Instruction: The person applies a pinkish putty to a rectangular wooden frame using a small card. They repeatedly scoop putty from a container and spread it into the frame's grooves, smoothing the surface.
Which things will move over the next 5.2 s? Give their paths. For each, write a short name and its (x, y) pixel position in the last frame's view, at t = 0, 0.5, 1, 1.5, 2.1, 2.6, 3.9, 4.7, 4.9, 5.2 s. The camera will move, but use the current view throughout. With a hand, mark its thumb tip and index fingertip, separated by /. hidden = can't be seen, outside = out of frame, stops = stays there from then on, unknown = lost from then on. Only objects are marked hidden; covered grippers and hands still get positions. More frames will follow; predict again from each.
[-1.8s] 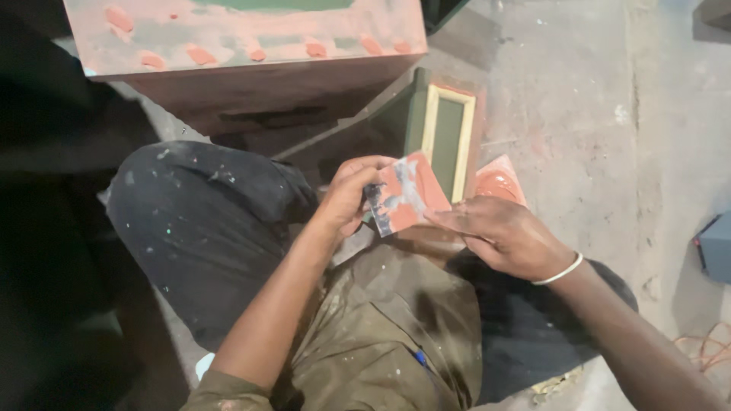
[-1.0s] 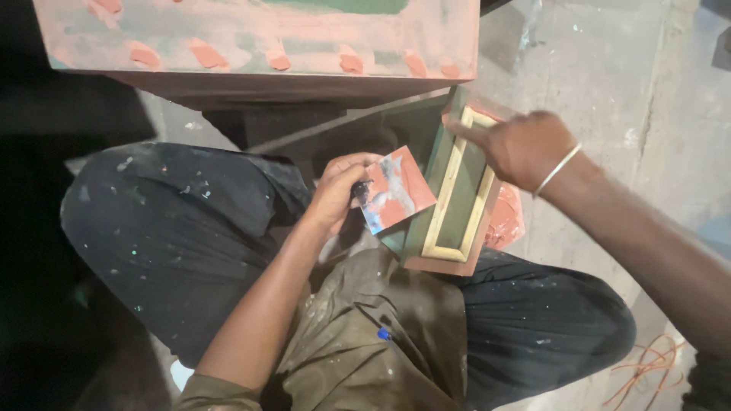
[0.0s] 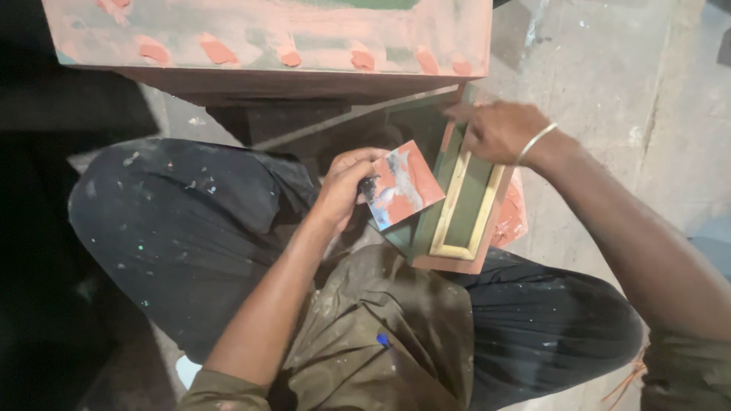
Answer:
small square putty-smeared card: (402, 185) (398, 186) (407, 204) (383, 157) (374, 154) (413, 228) (392, 188) (380, 184) (399, 213) (427, 234)
left hand: (372, 170)/(391, 161) (374, 169)/(393, 161) (393, 176)/(411, 176) (351, 142)/(368, 137) (343, 139)/(358, 136) (400, 192)/(418, 187) (371, 166)/(390, 153) (357, 163)/(375, 155) (382, 188)/(398, 179) (422, 211)/(439, 203)
right hand: (473, 147)/(438, 115) (478, 152)/(452, 119) (459, 222)/(431, 175) (463, 182)/(433, 141) (460, 227)/(435, 198) (468, 236)/(449, 175) (456, 258)/(424, 240) (521, 73)/(508, 54) (498, 165)/(489, 146) (484, 289)/(470, 246)

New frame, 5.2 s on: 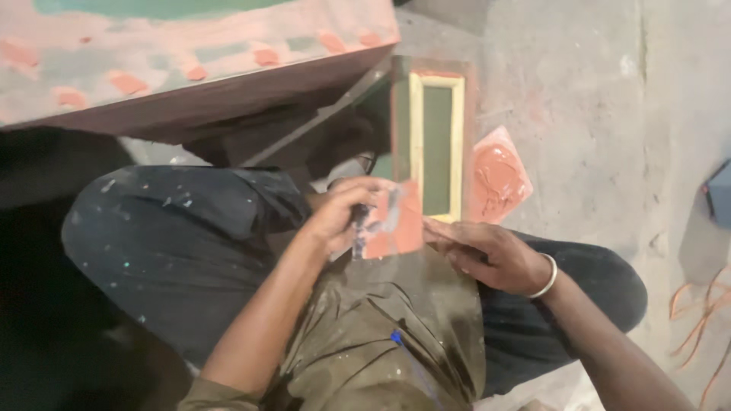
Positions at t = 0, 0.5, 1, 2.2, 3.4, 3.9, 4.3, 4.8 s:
small square putty-smeared card: (387, 220) (388, 189) (366, 167) (348, 166) (339, 167) (356, 191) (350, 183) (346, 175)
left hand: (375, 200)/(391, 188) (355, 167)/(372, 160) (337, 151)/(354, 141) (320, 158)/(338, 145) (312, 158)/(330, 145) (341, 174)/(363, 161) (330, 165)/(348, 155) (321, 163)/(339, 151)
right hand: (449, 259)/(421, 220) (441, 235)/(416, 207) (411, 87)/(398, 71) (439, 140)/(404, 126) (430, 242)/(401, 225) (446, 198)/(401, 179) (418, 97)/(399, 60) (418, 240)/(406, 203)

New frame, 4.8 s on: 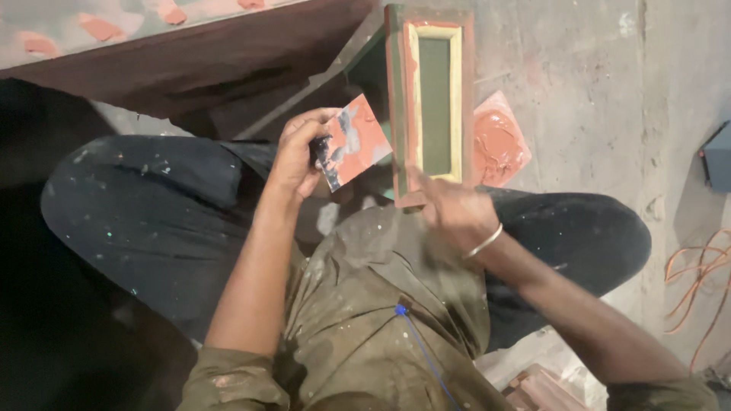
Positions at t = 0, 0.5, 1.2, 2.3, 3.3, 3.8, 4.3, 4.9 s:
small square putty-smeared card: (352, 142) (405, 220) (385, 175) (389, 235) (374, 191) (371, 233) (363, 183) (402, 218)
left hand: (325, 129)/(343, 117) (396, 189)/(416, 185) (365, 156)/(382, 149) (387, 206)/(403, 207) (360, 167)/(384, 160) (366, 204)/(384, 203) (346, 161)/(368, 151) (393, 190)/(409, 185)
right hand: (428, 205)/(414, 166) (457, 256)/(447, 206) (437, 249)/(436, 232) (429, 265)/(443, 227) (415, 227)/(467, 191) (409, 266)/(433, 215) (407, 232)/(438, 193) (470, 245)/(467, 207)

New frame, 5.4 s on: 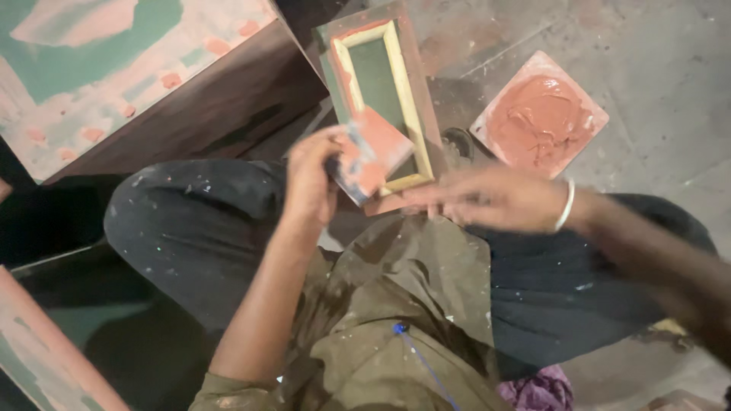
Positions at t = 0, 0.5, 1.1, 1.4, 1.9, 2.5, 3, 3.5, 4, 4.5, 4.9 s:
small square putty-smeared card: (368, 155) (354, 145) (369, 145) (367, 148) (419, 190) (364, 163) (340, 133) (351, 139) (407, 215) (430, 215) (391, 180)
left hand: (336, 146)/(352, 130) (320, 137)/(338, 119) (334, 142)/(350, 121) (334, 147)/(350, 125) (395, 165)/(414, 150) (333, 169)/(346, 147) (309, 141)/(329, 119) (322, 145)/(338, 127) (385, 188)/(401, 181) (412, 188)/(432, 179) (365, 166)/(387, 148)
right hand: (452, 209)/(407, 182) (416, 53)/(381, 16) (428, 61)/(396, 25) (453, 147)/(426, 118) (520, 173)/(469, 149) (457, 132)/(419, 99) (451, 198)/(419, 162) (418, 126)/(410, 130) (477, 211)/(450, 163) (490, 229)/(449, 161) (477, 109)/(450, 62)

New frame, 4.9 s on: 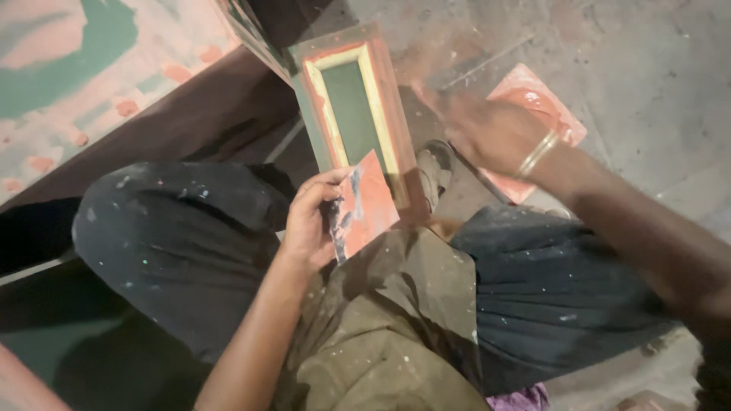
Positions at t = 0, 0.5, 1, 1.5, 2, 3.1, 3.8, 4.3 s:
small square putty-smeared card: (362, 207) (344, 197) (365, 206) (317, 166) (326, 152) (338, 167) (345, 158) (367, 176)
left hand: (335, 192)/(358, 172) (316, 188)/(338, 167) (337, 186)/(355, 175) (284, 146)/(305, 134) (295, 137)/(316, 124) (316, 145)/(331, 126) (313, 145)/(326, 128) (340, 151)/(359, 137)
right hand: (451, 136)/(425, 88) (430, 144)/(407, 110) (449, 249)/(421, 196) (400, 131)/(360, 90) (358, 59)/(315, 44) (372, 158)/(307, 115) (390, 77)/(369, 59) (399, 165)/(348, 123)

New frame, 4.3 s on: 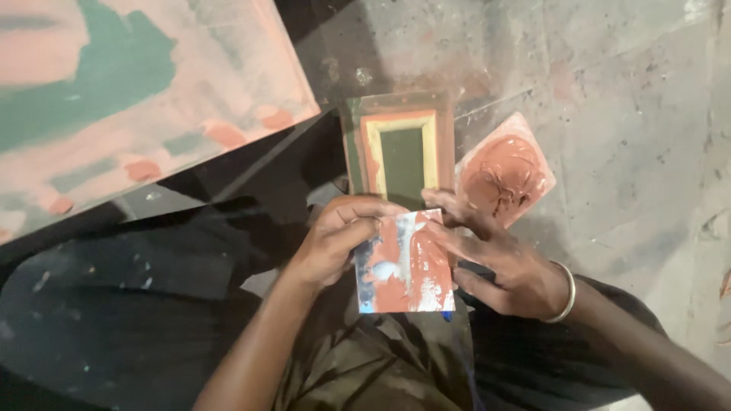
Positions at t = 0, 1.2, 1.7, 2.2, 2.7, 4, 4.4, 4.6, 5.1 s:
small square putty-smeared card: (404, 263) (360, 234) (356, 233) (355, 234) (354, 233) (390, 303) (394, 289) (382, 257) (357, 246)
left hand: (375, 228)/(398, 217) (320, 218)/(339, 205) (317, 216)/(337, 204) (318, 215)/(336, 203) (318, 216)/(338, 204) (371, 273)/(395, 268) (377, 260)/(392, 256) (350, 232)/(369, 225) (319, 229)/(340, 219)
right hand: (453, 271)/(423, 233) (437, 175)/(414, 149) (452, 204)/(411, 177) (468, 176)/(419, 151) (456, 247)/(416, 225) (453, 328)/(418, 297) (425, 344)/(411, 329) (435, 350)/(412, 325) (476, 283)/(434, 256)

